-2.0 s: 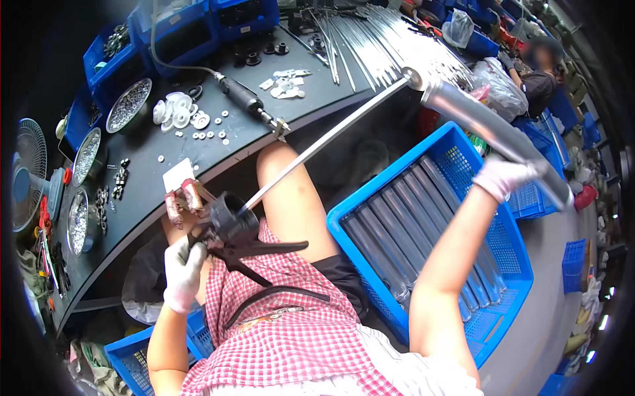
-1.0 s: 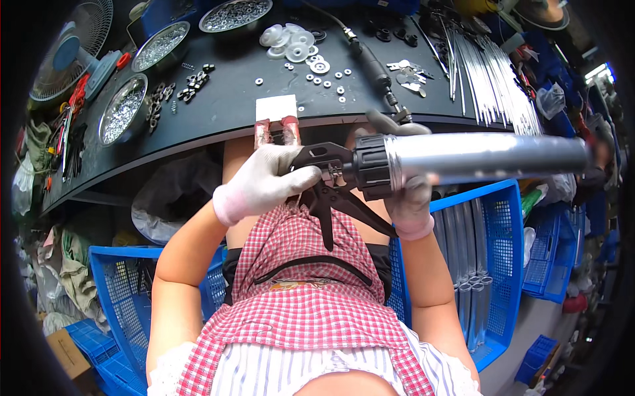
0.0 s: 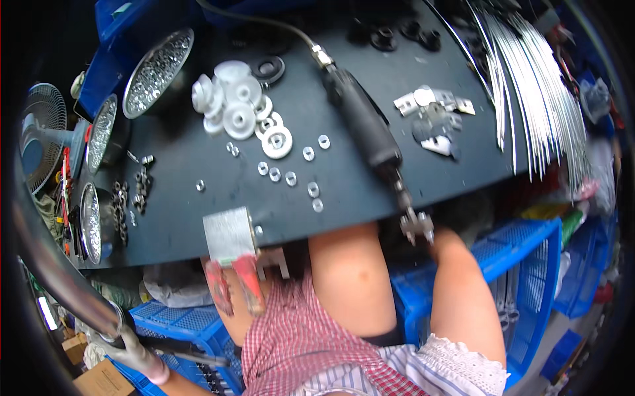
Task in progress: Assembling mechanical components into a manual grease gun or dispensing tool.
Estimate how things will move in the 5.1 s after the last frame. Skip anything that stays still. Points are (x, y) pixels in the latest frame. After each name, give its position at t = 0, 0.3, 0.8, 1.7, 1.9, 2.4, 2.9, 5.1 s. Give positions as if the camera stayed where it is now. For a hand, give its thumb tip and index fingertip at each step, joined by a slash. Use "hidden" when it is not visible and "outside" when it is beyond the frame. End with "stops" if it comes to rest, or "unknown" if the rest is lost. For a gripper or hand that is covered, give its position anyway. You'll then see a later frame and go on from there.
black gun handle with plunger rod: (121, 335) (129, 324) (155, 322) (157, 382) (156, 382) (170, 391) (167, 375) (169, 395)
silver barrel tube: (48, 259) (53, 199) (134, 149) (300, 368) (295, 383) (299, 390) (282, 361) (174, 373)
black ribbed end cap: hidden hidden hidden (484, 385) outside outside (448, 380) (169, 364)
left hand: (111, 323)/(88, 318) (130, 315)/(107, 299) (165, 314)/(136, 290) (177, 342)/(161, 311) (174, 358)/(171, 323) (187, 365)/(189, 328) (188, 352)/(183, 318) (177, 374)/(166, 384)
right hand: (422, 243)/(425, 233) (421, 218)/(425, 208) (400, 233)/(408, 225) outside/(503, 344) (444, 390)/outside outside outside/(458, 316) (188, 376)/(153, 361)

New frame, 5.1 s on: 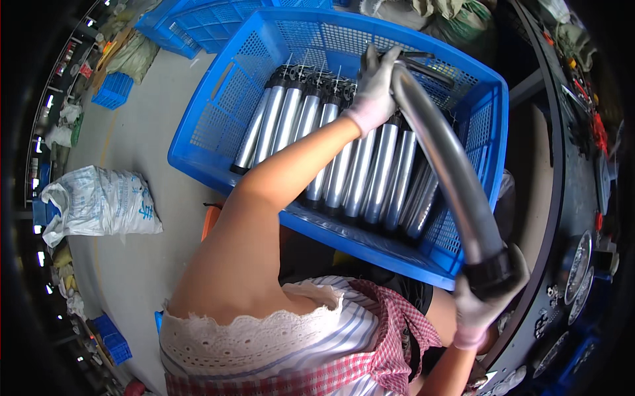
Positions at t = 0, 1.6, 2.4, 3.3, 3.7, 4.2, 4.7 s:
black trigger handle frame: hidden hidden hidden (524, 337) (534, 302) (527, 299) (525, 301)
left hand: (396, 86)/(394, 51) (436, 222)/(436, 218) unknown
right hand: (463, 275)/(510, 244) (429, 329)/(441, 321) (424, 326)/(435, 316) (489, 348)/(507, 345) (511, 348)/(516, 337) (523, 336)/(526, 336) (534, 299)/(544, 306)

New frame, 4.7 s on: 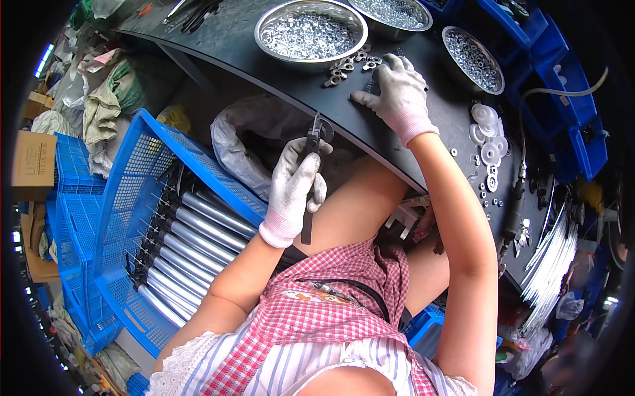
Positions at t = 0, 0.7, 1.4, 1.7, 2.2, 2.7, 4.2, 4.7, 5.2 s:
black trigger handle frame: (316, 139) (361, 137) (449, 195) (457, 206) (431, 183) (444, 175) (313, 149) (320, 157) (322, 168)
small coil spring: (371, 85) (400, 169) (443, 219) (443, 231) (414, 206) hidden hidden hidden hidden
flat silver release lever: hidden hidden hidden hidden hidden (427, 231) (320, 169) (325, 178) (326, 187)
left hand: (312, 156)/(317, 147) (366, 166)/(366, 148) (432, 228)/(441, 209) (435, 237)/(445, 224) (415, 207)/(422, 201) (424, 200)/(428, 189) (324, 189)/(314, 163) (322, 196)/(313, 160) (318, 201)/(315, 169)
right hand: (361, 93)/(381, 73) (394, 179)/(401, 163) (439, 233)/(448, 226) (443, 247)/(450, 244) (517, 243)/(520, 245) (439, 221)/(430, 232) (423, 86)/(423, 78) (433, 112)/(436, 94) (428, 127)/(430, 116)

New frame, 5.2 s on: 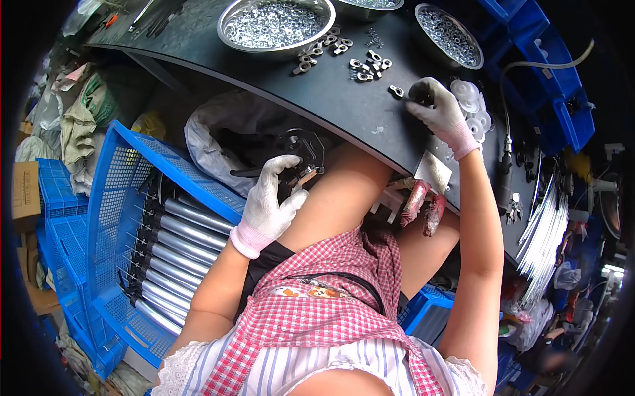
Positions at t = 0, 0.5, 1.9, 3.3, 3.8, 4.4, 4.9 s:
black trigger handle frame: (300, 158) (374, 140) (466, 209) (406, 117) (351, 138) (377, 143) (386, 151)
flat silver release lever: (306, 178) (367, 173) hidden hidden hidden hidden hidden
left hand: (298, 193)/(292, 160) (341, 183)/(370, 141) (419, 237)/(468, 228) (380, 145)/(409, 119) (334, 176)/(343, 120) (349, 190)/(370, 135) (362, 188)/(393, 134)
right hand: (406, 107)/(408, 96) (392, 148)/(395, 136) (455, 229)/(467, 212) (449, 132)/(447, 118) (403, 92)/(402, 82) (384, 156)/(389, 147) (391, 160)/(394, 150)

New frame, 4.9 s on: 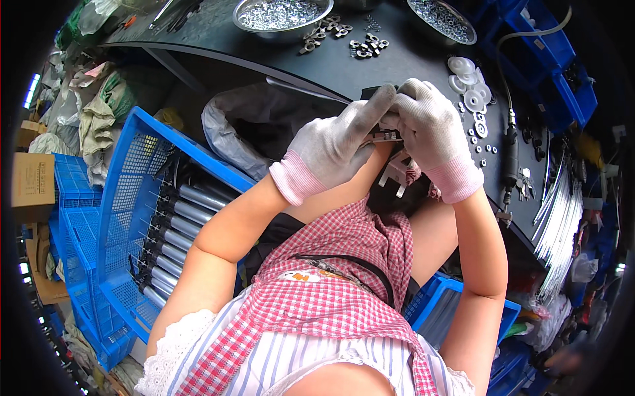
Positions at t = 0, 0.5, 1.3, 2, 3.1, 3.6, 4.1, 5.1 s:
black trigger handle frame: (382, 109) (391, 113) (439, 138) (437, 138) (432, 141) (437, 146) (406, 151) (460, 204)
left hand: (365, 150)/(383, 85) (372, 147)/(388, 96) (407, 172)/(443, 125) (409, 170)/(441, 124) (404, 176)/(436, 138) (411, 178)/(440, 141) (391, 176)/(416, 142) (399, 255)/(451, 168)
right hand: (388, 118)/(391, 109) (402, 126)/(407, 104) (437, 142)/(432, 131) (428, 138)/(432, 131) (422, 145)/(425, 137) (431, 150)/(434, 138) (495, 201)/(503, 187) (545, 272)/(549, 256)

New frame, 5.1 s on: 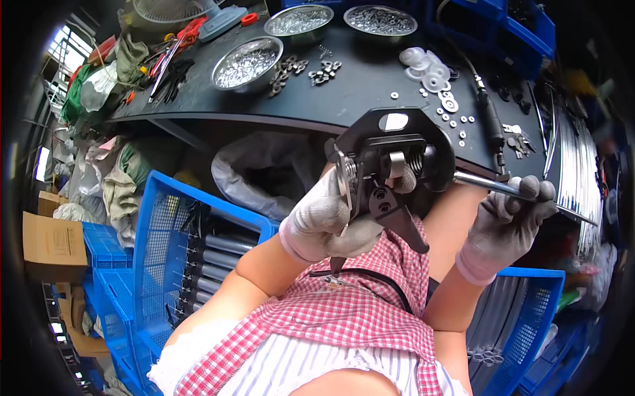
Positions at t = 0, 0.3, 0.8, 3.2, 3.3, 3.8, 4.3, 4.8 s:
black trigger handle frame: (389, 163) (367, 195) (373, 224) (310, 234) (308, 230) (311, 229) (321, 239) (323, 243)
small coil spring: (351, 174) (330, 199) (342, 222) hidden hidden hidden hidden hidden
metal ring with tab: (397, 164) (373, 195) (381, 227) (316, 237) (314, 229) (317, 227) (326, 240) (329, 243)
flat silver release lever: (343, 180) (323, 210) (334, 231) (287, 234) (286, 228) (291, 225) (300, 235) (303, 239)
long steel rod: (511, 191) (487, 193) (481, 210) (405, 260) (403, 251) (406, 244) (411, 257) (407, 255)
left hand: (329, 219)/(380, 139) (300, 244)/(383, 181) (303, 236)/(380, 194) (275, 226)/(320, 240) (275, 223)/(320, 238) (279, 223)/(323, 237) (287, 234)/(329, 245) (289, 238)/(332, 246)
right hand: (552, 208)/(545, 187) (523, 203)/(510, 182) (498, 212)/(483, 202) (422, 272)/(414, 267) (421, 259)/(416, 244) (433, 252)/(415, 232) (429, 266)/(418, 258) (425, 259)/(417, 261)

